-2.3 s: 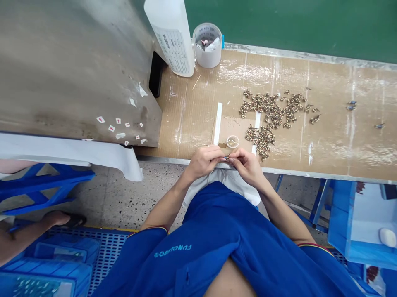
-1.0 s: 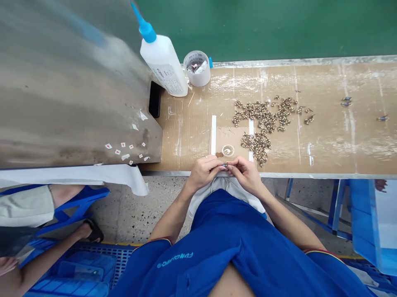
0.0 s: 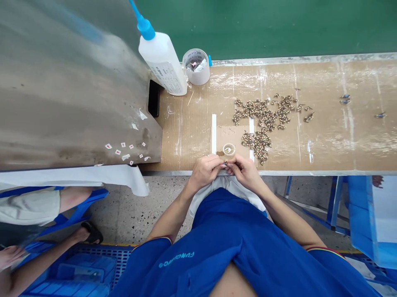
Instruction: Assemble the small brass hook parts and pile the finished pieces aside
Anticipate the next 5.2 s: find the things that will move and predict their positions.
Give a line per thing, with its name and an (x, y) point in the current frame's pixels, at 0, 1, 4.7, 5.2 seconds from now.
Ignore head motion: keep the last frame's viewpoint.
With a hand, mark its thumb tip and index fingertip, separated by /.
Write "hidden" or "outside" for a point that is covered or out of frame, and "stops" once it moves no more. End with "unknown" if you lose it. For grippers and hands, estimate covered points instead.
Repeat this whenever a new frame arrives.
small brass hook part: (225, 164) (225, 164) (334, 108) (334, 108)
tiny decorative inset: (225, 164) (224, 164) (333, 109) (333, 109)
right hand: (227, 164)/(227, 168) (227, 165)/(228, 171) (331, 133)/(331, 135) (330, 132)/(333, 138)

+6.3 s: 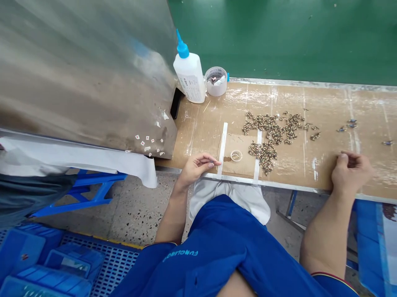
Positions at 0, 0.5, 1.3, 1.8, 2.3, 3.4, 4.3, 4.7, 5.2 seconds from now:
tiny decorative inset: (217, 164) (224, 166) (228, 168) (230, 168) stops
left hand: (217, 164)/(215, 163) (225, 165)/(225, 167) (229, 167)/(228, 164) (234, 168)/(230, 170) (234, 166)/(231, 167) stops
right hand: (340, 159)/(342, 156) (344, 158)/(345, 155) (250, 161)/(249, 156) (238, 156)/(235, 157) (237, 154)/(233, 159) (248, 155)/(245, 158) (238, 160)/(235, 164) stops

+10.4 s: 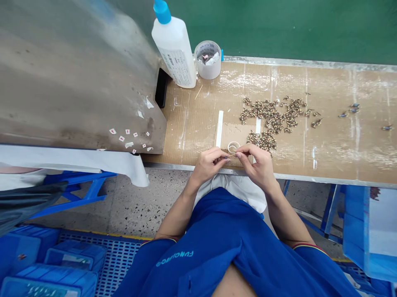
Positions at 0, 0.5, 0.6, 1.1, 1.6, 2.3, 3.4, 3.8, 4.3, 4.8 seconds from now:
thin wooden applicator stick: (234, 154) (235, 147) (235, 147) (236, 147) (236, 153) (231, 155) (237, 146) stops
right hand: (236, 153)/(234, 157) (238, 145)/(234, 149) (239, 145)/(235, 150) (238, 145)/(234, 150) (240, 151)/(235, 155) (234, 154)/(231, 159) (242, 145)/(237, 147) (246, 147)/(242, 142) (270, 149)/(266, 149) (272, 144)/(268, 144)

